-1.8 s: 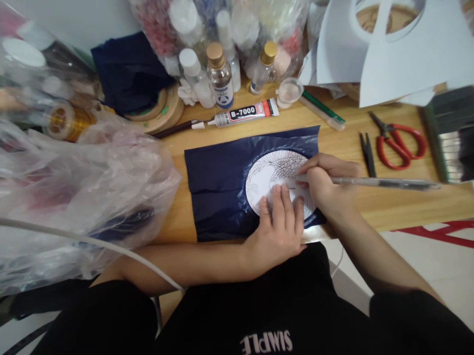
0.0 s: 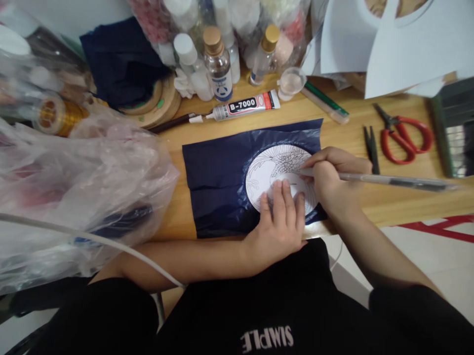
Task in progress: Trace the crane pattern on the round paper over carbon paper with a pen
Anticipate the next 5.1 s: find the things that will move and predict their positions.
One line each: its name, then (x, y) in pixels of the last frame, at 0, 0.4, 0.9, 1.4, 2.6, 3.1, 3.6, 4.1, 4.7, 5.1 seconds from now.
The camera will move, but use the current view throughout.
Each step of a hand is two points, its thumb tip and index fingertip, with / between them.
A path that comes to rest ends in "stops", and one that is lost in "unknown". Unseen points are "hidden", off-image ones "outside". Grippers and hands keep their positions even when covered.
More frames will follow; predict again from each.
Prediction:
clear plastic pen: (375, 178) (377, 177) (379, 178) (385, 183) (377, 177) (375, 178) (376, 179) (378, 178) stops

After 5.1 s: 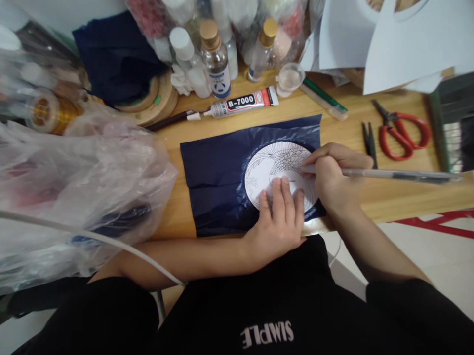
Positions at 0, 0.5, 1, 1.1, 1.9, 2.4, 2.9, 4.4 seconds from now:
clear plastic pen: (378, 174) (379, 174) (381, 176) (379, 176) (380, 174) (381, 175) (380, 175) (338, 216)
right hand: (317, 161)/(304, 166) (318, 161)/(304, 166) (321, 160)/(306, 165) (319, 160)/(304, 166) (318, 161)/(304, 167) (320, 160)/(305, 166) (320, 161)/(305, 169) (318, 194)/(303, 184)

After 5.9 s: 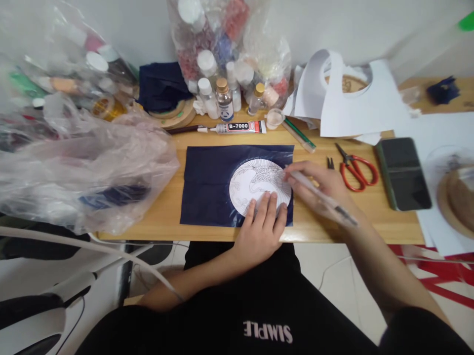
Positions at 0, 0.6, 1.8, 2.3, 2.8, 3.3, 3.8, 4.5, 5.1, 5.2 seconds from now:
clear plastic pen: (321, 195) (333, 177) (320, 177) (322, 176) (324, 175) (322, 175) (324, 176) (323, 177) (327, 177) (328, 177)
left hand: (281, 230)/(283, 205) (290, 232)/(284, 205) (294, 235)/(284, 205) stops
right hand: (290, 179)/(285, 173) (302, 150)/(283, 165) (284, 167)/(276, 171) (287, 167)/(278, 172) stops

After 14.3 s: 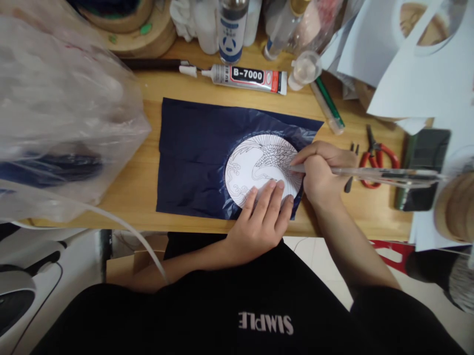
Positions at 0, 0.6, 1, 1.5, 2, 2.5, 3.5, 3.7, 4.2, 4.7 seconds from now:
clear plastic pen: (363, 173) (363, 173) (393, 189) (359, 188) (360, 187) (358, 187) (363, 186) stops
left hand: (296, 231)/(290, 198) (296, 229)/(290, 197) (294, 227)/(291, 197) (295, 227)/(291, 197) (293, 224)/(291, 198) (290, 222)/(291, 197) (292, 225)/(291, 198) stops
right hand: (307, 160)/(291, 166) (306, 159)/(290, 165) (335, 155)/(325, 156) (305, 165)/(291, 168) (305, 165)/(291, 169) (302, 167)/(290, 170) (309, 164)/(293, 166) (308, 165)/(292, 168) stops

